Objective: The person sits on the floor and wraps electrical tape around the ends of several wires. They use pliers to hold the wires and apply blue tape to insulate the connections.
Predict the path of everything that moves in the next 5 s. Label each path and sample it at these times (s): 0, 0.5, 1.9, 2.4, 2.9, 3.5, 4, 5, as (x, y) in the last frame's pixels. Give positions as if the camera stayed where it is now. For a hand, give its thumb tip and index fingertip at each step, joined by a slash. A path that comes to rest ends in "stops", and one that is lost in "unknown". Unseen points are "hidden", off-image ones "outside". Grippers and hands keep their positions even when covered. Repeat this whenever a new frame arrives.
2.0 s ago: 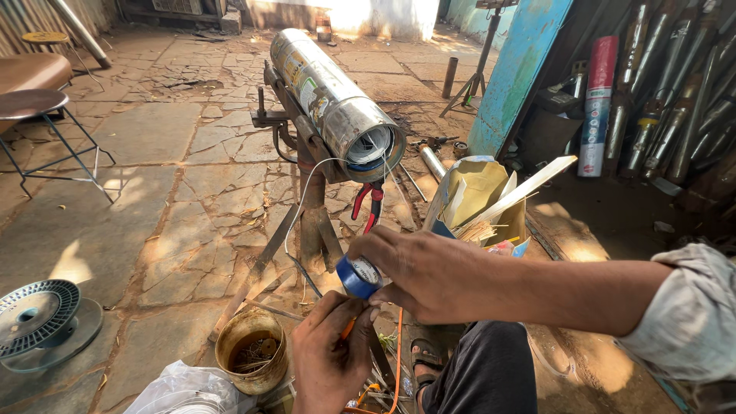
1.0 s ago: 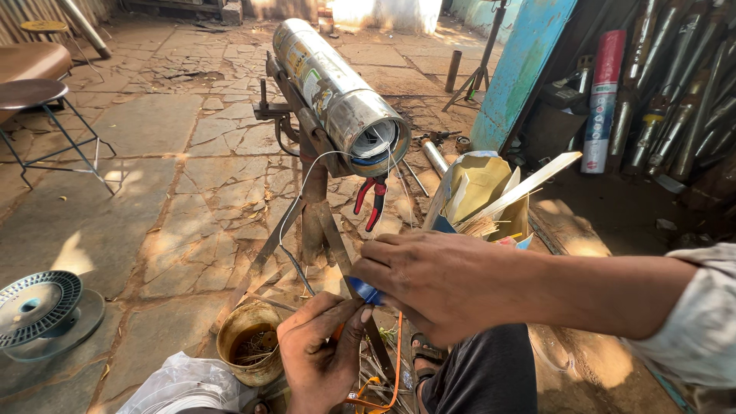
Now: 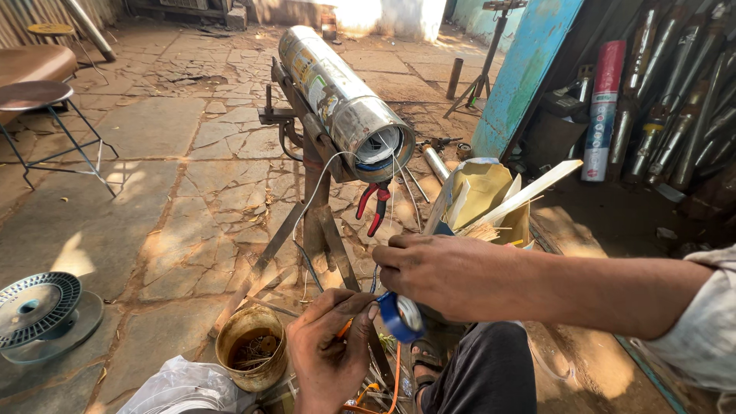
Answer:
blue electrical tape roll: (401, 316) (387, 301) (392, 322) (364, 259) (395, 314) (400, 315) (376, 282) (374, 290)
orange cable with spliced wires: (347, 327) (358, 312) (348, 314) (361, 303) (361, 291) (361, 292) (363, 294) (368, 308)
right hand: (411, 303)/(375, 275) (415, 293)/(366, 263) (399, 299)/(379, 283) (382, 298)/(385, 281) (417, 300)/(377, 275) (421, 299)/(375, 271) (412, 302)/(365, 259) (394, 305)/(388, 294)

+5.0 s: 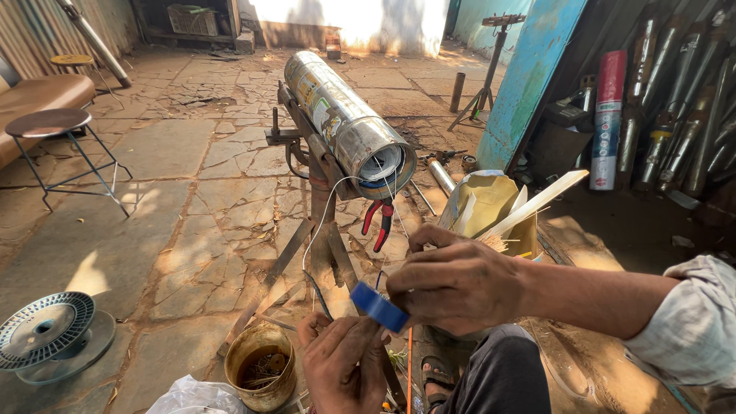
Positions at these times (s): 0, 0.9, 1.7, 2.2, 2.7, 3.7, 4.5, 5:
blue electrical tape roll: (378, 307) (366, 281) (389, 309) (359, 279) (405, 325) (373, 281) (366, 267) (404, 315)
orange cable with spliced wires: (374, 324) (368, 306) (369, 320) (371, 312) (375, 302) (371, 304) (376, 296) (385, 287)
left hand: (376, 329)/(382, 314) (372, 317)/(371, 303) (388, 326)/(389, 308) (372, 313)/(371, 300) (372, 317)/(374, 302) (370, 305)/(370, 292) (376, 300)/(374, 284) (374, 300)/(377, 283)
right hand: (398, 321)/(392, 310) (382, 302)/(353, 273) (410, 322)/(402, 310) (389, 291)/(362, 279) (420, 314)/(382, 283) (401, 292)/(393, 280) (400, 290)/(369, 242) (414, 287)/(399, 274)

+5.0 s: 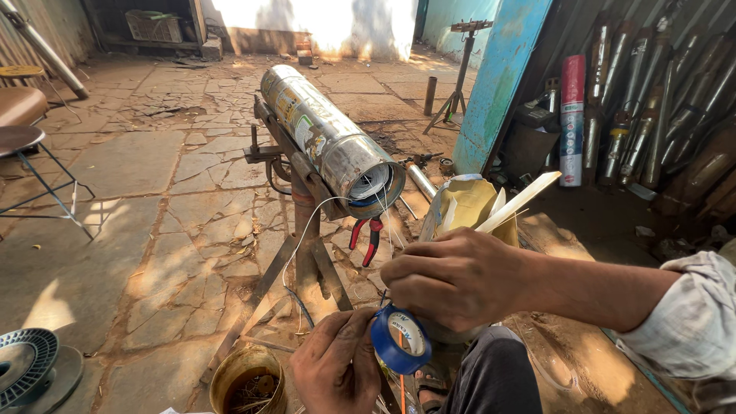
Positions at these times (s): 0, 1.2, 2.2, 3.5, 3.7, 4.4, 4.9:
blue electrical tape roll: (400, 339) (381, 323) (371, 258) (388, 323) (375, 259) (373, 267) (388, 317)
orange cable with spliced wires: (378, 309) (358, 325) (374, 296) (367, 307) (378, 295) (387, 296) (377, 286)
left hand: (368, 324)/(370, 306) (366, 323)/(365, 306) (368, 313)/(367, 293) (370, 318)/(374, 294) (365, 317)/(371, 291) (375, 310)/(381, 289) (371, 314)/(378, 285)
right hand: (408, 308)/(392, 297) (409, 319)/(362, 261) (387, 293)/(387, 265) (400, 305)/(394, 301) (392, 289)/(390, 277) (387, 295)/(364, 250) (401, 292)/(390, 284)

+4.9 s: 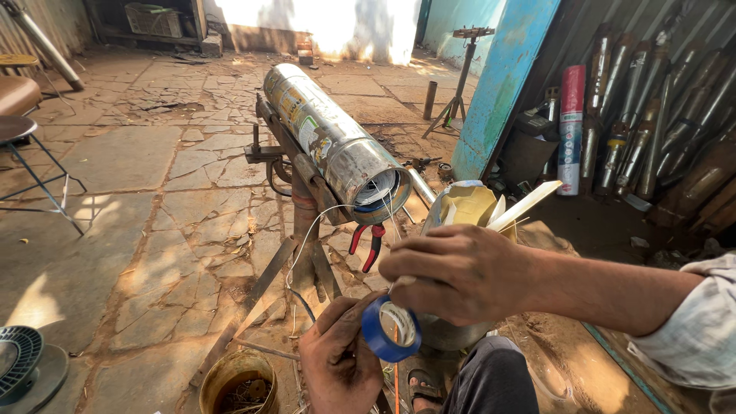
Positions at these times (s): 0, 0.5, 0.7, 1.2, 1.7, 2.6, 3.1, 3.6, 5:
blue electrical tape roll: (391, 329) (375, 262) (394, 294) (370, 277) (380, 295) (377, 288) (371, 284) (362, 276) (397, 319)
orange cable with spliced wires: (379, 297) (381, 297) (379, 299) (374, 303) (374, 319) (371, 303) (370, 303) (373, 305) (371, 332)
left hand: (372, 325)/(381, 295) (370, 317)/(376, 293) (374, 311)/(374, 296) (362, 314)/(361, 297) (370, 317)/(375, 298) (360, 301)/(358, 291) (359, 303)/(359, 292) (363, 309)/(363, 295) (397, 370)/(363, 316)
right hand: (405, 304)/(394, 296) (401, 293)/(401, 269) (425, 298)/(385, 263) (401, 307)/(371, 274) (400, 308)/(405, 299) (413, 287)/(373, 266) (397, 298)/(364, 272) (394, 298)/(358, 269) (395, 330)/(396, 317)

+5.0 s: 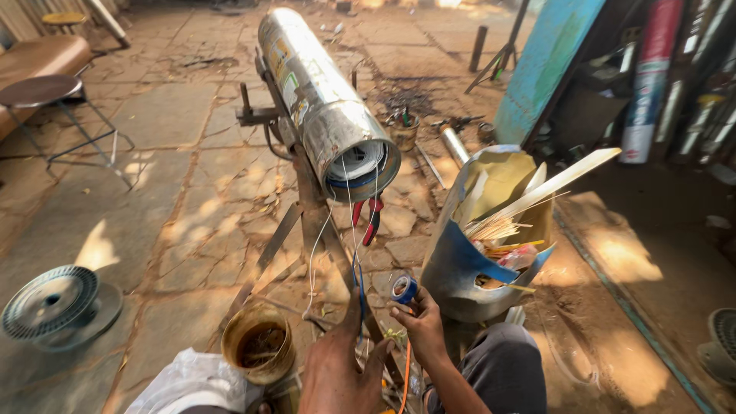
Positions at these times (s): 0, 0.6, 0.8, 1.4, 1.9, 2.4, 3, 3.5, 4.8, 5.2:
blue electrical tape roll: (404, 290) (377, 338) (376, 344) (399, 326) (423, 285) (378, 325) (457, 302) (370, 348) (386, 307) (404, 231)
orange cable with spliced wires: (361, 306) (321, 336) (321, 336) (321, 336) (354, 319) (407, 331) (446, 318) (394, 358) outside (373, 305)
left hand: (383, 346)/(355, 289) (370, 362)/(363, 345) (367, 362)/(362, 351) (348, 361)/(344, 357) (354, 349)/(334, 315) (299, 269)/(287, 253) (318, 170)/(281, 142) (319, 168)/(364, 116) outside/(445, 393) (379, 312)/(384, 296)
right hand: (401, 301)/(403, 288) (387, 363)/(378, 340) (386, 367)/(376, 346) (410, 344)/(404, 330) (424, 304)/(419, 290) (401, 319)/(384, 333) (478, 307)/(454, 310) (388, 341)/(383, 354) (425, 330)/(333, 277) (412, 262)/(388, 177)

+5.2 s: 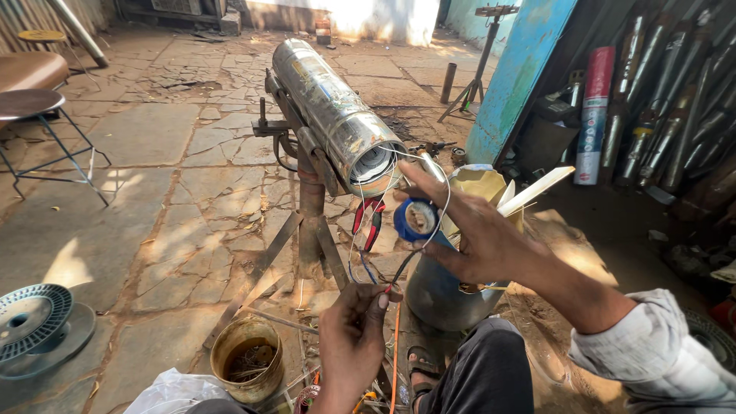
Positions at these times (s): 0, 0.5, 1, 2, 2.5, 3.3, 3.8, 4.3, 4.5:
blue electrical tape roll: (416, 220) (395, 282) (421, 314) (448, 320) (431, 354) (458, 347) (409, 294) (405, 304) (396, 305)
orange cable with spliced wires: (383, 293) (371, 324) (373, 333) (413, 324) (410, 323) (423, 322) (405, 323) (392, 327) (390, 330)
left hand: (387, 301)/(391, 288) (380, 312)/(365, 281) (391, 325)/(390, 312) (415, 334)/(412, 323) (413, 352)/(416, 331) (416, 341)/(423, 322) (412, 344)/(416, 331) (409, 351)/(416, 332) (407, 341)/(411, 325)
right hand: (422, 248)/(404, 172) (402, 311)/(390, 229) (416, 349)/(403, 245) (452, 356)/(423, 319) (462, 385)/(443, 329) (468, 392)/(443, 330) (466, 348)/(416, 302) (440, 341)/(418, 306) (448, 302)/(429, 283)

